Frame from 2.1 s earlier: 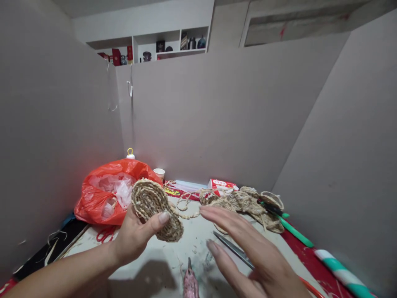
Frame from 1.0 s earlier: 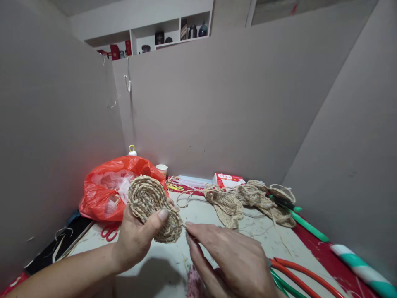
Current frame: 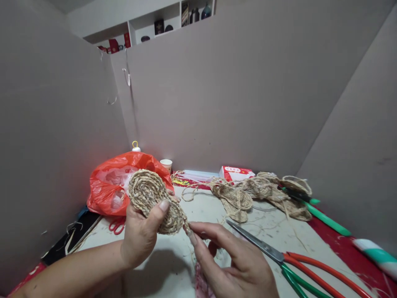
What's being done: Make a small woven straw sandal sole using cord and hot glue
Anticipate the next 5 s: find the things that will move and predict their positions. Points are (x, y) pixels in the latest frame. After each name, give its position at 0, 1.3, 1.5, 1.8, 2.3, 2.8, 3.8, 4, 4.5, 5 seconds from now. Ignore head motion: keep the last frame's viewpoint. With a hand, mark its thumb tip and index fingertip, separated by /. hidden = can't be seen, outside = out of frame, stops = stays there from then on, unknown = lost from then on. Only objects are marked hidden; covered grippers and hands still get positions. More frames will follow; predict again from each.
woven straw sole: (156, 201) (172, 185) (176, 183) (180, 181) (187, 183) (190, 183) (241, 214) (241, 216) (205, 223) (199, 225)
braided straw cord: (187, 228) (211, 210) (213, 218) (220, 250) (221, 249) (216, 247) (259, 273) (256, 266) (224, 267) (214, 271)
left hand: (164, 199)/(168, 198) (185, 180)/(183, 172) (190, 178)/(187, 171) (193, 175)/(192, 171) (203, 179)/(199, 171) (209, 179)/(205, 174) (227, 243)/(259, 188) (236, 254)/(247, 192) (215, 207)/(212, 198) (207, 212)/(204, 194)
right hand: (196, 237)/(191, 231) (217, 215)/(209, 214) (218, 211)/(212, 210) (225, 215)/(221, 203) (226, 206)/(229, 201) (230, 205)/(230, 192) (258, 187)/(262, 174) (253, 190)/(256, 176) (225, 211)/(221, 198) (217, 217)/(216, 202)

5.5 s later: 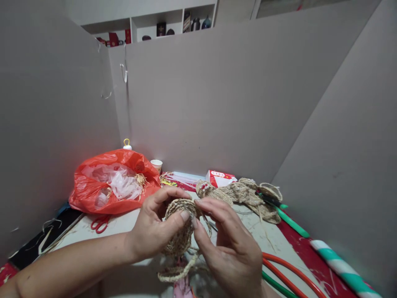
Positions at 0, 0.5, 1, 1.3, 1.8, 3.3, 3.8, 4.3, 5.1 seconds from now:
woven straw sole: (179, 227) (179, 229) (178, 227) (168, 208) (162, 200) (154, 224) (149, 237) (153, 253) (160, 265)
pink hot glue gun: (182, 287) (182, 287) (182, 287) (182, 287) (182, 287) hidden (227, 272) (232, 266) (235, 272)
braided straw cord: (188, 267) (186, 265) (189, 270) (180, 243) (191, 216) (194, 230) (191, 216) (190, 219) (197, 222)
left hand: (188, 214)/(189, 201) (186, 207)/(187, 201) (184, 201)/(182, 195) (171, 182)/(166, 177) (167, 174)/(163, 172) (170, 202)/(167, 201) (166, 212)/(162, 210) (173, 227)/(170, 224) (179, 242)/(176, 239)
right hand: (197, 222)/(198, 206) (195, 221)/(194, 206) (194, 222)/(191, 197) (182, 227)/(191, 182) (195, 203)/(185, 190) unknown

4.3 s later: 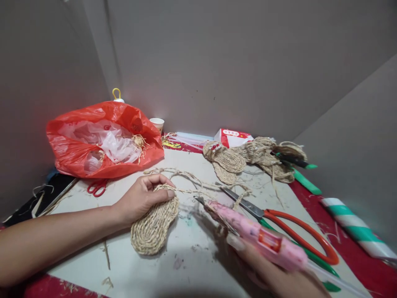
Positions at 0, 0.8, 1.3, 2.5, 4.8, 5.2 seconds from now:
woven straw sole: (155, 222) (164, 236) (165, 235) (163, 230) (162, 226) (162, 226)
pink hot glue gun: (257, 238) (246, 234) (247, 236) (249, 236) hidden hidden
braided straw cord: (200, 184) (210, 188) (211, 189) stops
left hand: (178, 194)/(174, 190) (187, 211)/(182, 205) (187, 212)/(184, 205) (183, 203)/(179, 197) (181, 196)/(179, 191) (179, 195)/(177, 191)
right hand: (230, 235)/(216, 236) (230, 230)/(226, 262) (232, 231)/(239, 268) (233, 232)/(250, 277) unknown

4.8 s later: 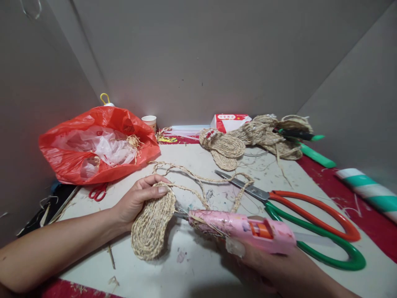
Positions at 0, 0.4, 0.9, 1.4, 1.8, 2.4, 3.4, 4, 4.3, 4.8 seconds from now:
woven straw sole: (153, 223) (153, 222) (143, 216) (134, 233) (136, 235) (138, 235) (144, 226) (146, 226) (145, 228) (151, 219)
braided straw cord: (202, 180) (201, 181) (192, 187) (184, 202) (175, 211) (174, 216) (172, 243) (170, 244) (168, 246) (202, 207)
left hand: (170, 191)/(169, 185) (168, 190)/(168, 186) (156, 182)/(156, 177) (153, 199)/(155, 191) (155, 203)/(158, 194) (156, 202)/(157, 194) (155, 188)/(155, 185) (157, 189)/(156, 186) (156, 188)/(156, 187) (153, 180)/(149, 177)

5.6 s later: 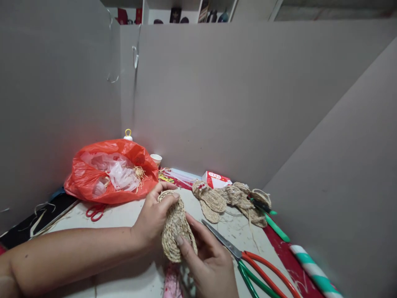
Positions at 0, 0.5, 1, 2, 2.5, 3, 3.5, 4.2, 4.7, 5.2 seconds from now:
woven straw sole: (176, 226) (179, 230) (173, 232) (163, 247) (164, 251) (162, 241) (161, 249) (162, 256) (162, 260) (161, 253)
braided straw cord: (193, 240) (199, 239) (194, 252) (181, 285) (182, 290) (178, 279) (180, 285) (180, 285) (179, 292) (179, 289)
left hand: (179, 195)/(176, 189) (173, 224)/(187, 217) (175, 227)/(186, 228) (176, 234)/(180, 246) (179, 236)/(182, 252) (175, 229)/(175, 238) (177, 242)/(178, 241) (179, 249)/(185, 252) (179, 248)/(181, 258) (179, 241)/(182, 247)
right hand: (181, 236)/(183, 215) (189, 237)/(191, 216) (190, 244)/(189, 224) (181, 241)/(181, 237) (182, 240)/(182, 239) (175, 246)/(177, 247) (174, 254)/(177, 253) (184, 247)/(186, 250) (177, 259)/(185, 255) (188, 247)/(187, 246)

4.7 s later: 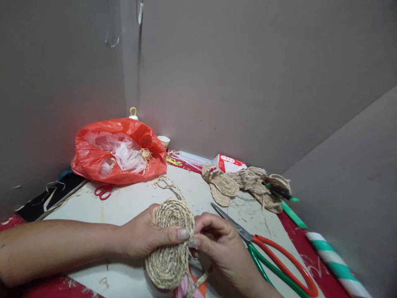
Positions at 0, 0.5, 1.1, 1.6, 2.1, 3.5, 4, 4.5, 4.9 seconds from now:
woven straw sole: (171, 243) (170, 237) (168, 221) (169, 221) (170, 244) (158, 238) (158, 247) (151, 258) (151, 256)
braided straw cord: (190, 276) (190, 274) (182, 253) (184, 257) outside (208, 268) (215, 266) (209, 265) (207, 249)
left hand: (191, 234)/(191, 242) (190, 227)/(193, 231) (186, 213)/(187, 217) (181, 212)/(192, 221) (151, 259)/(202, 253) (150, 237)/(177, 229) (145, 245)/(172, 236) (138, 285)/(170, 252) (138, 286)/(171, 250)
right hand: (188, 243)/(196, 240) (201, 233)/(199, 230) (180, 229)/(177, 245) (178, 230)/(178, 248) (182, 249)/(177, 272) (179, 272)/(174, 272) (179, 286)/(172, 292) (175, 292)/outside (171, 283)/outside

